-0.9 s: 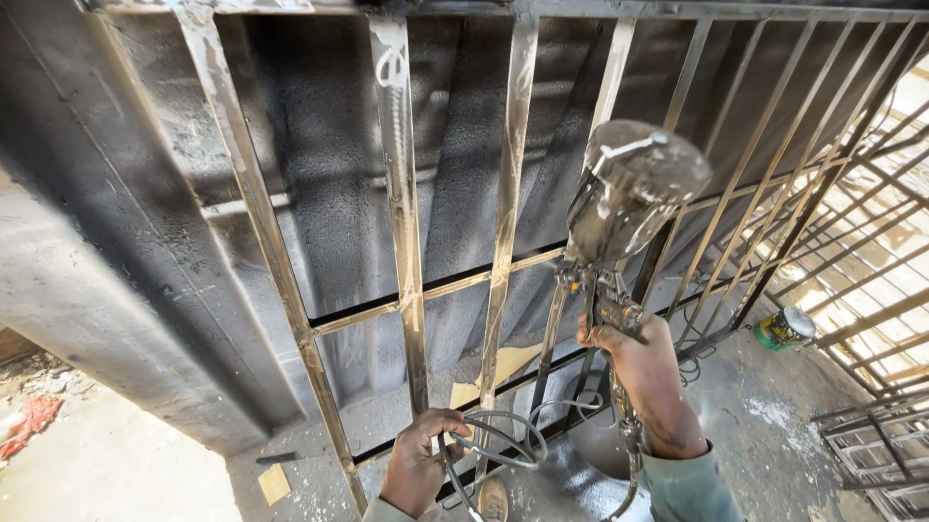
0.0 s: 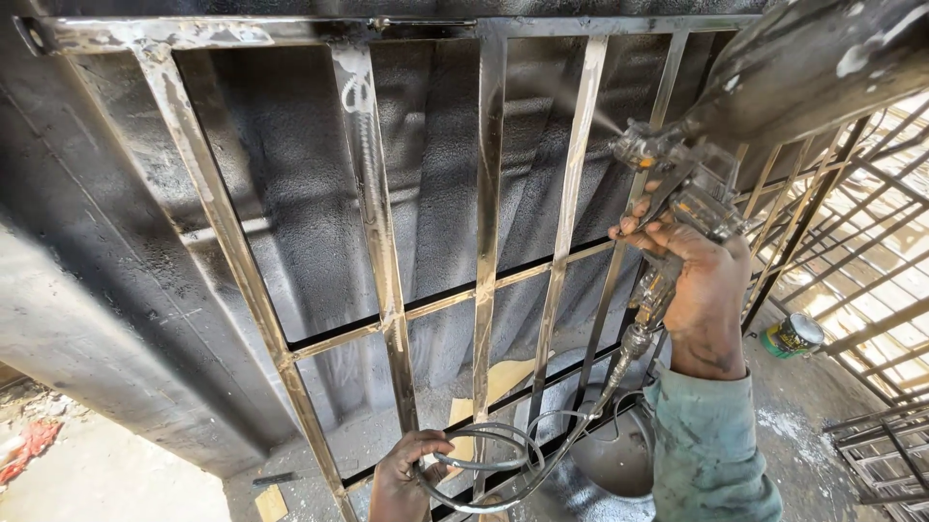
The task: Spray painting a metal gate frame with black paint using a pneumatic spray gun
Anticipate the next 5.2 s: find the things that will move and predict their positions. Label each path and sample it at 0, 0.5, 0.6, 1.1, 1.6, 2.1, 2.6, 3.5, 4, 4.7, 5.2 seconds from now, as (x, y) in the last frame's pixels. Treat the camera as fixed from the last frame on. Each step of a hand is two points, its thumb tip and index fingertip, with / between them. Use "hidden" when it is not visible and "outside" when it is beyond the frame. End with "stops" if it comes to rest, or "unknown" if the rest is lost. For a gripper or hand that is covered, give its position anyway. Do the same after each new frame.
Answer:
left hand: (452, 461)/(454, 450) (454, 472)/(459, 453) (458, 485)/(458, 463) (444, 498)/(442, 478) (434, 475)/(431, 465) (424, 471)/(418, 455) (449, 479)/(444, 466) (501, 440)/(502, 426) (523, 434)/(523, 420) (523, 411)/(517, 401) (518, 408)/(518, 396)
right hand: (651, 224)/(650, 219) (618, 335)/(608, 329) (602, 358)/(596, 356) (569, 328)/(568, 318) (554, 239)/(546, 229) (542, 307)/(536, 298) (556, 376)/(555, 376) (604, 396)/(602, 389) (638, 352)/(634, 348) (678, 201)/(680, 190) (686, 243)/(687, 227)

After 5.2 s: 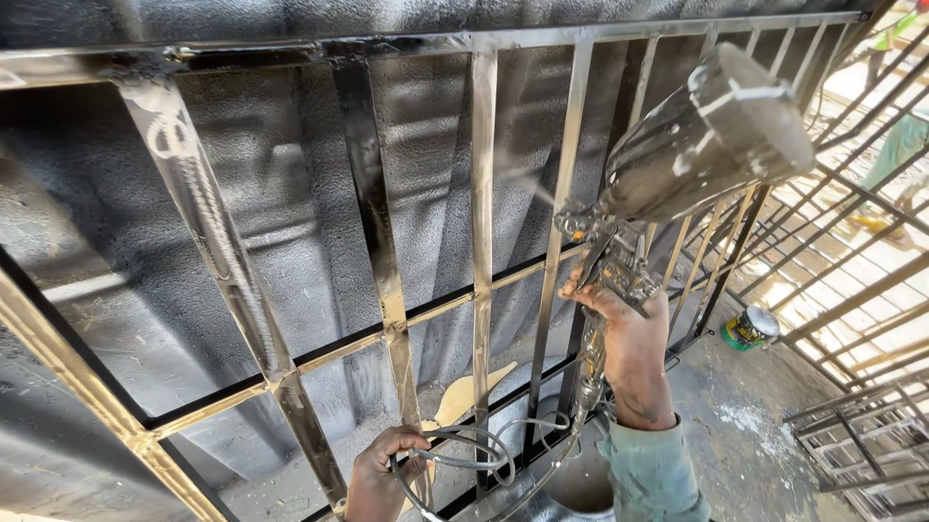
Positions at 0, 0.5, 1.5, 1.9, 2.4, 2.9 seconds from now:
left hand: (431, 462)/(430, 449) (446, 468)/(444, 454) (440, 470)/(437, 457) (431, 461)/(429, 451) (439, 466)/(437, 455) (412, 477)/(406, 466)
right hand: (576, 286)/(578, 267) (575, 368)/(569, 364) (623, 217)/(620, 190) (607, 303)/(597, 291) (607, 317)/(585, 304) (596, 307)/(588, 299)

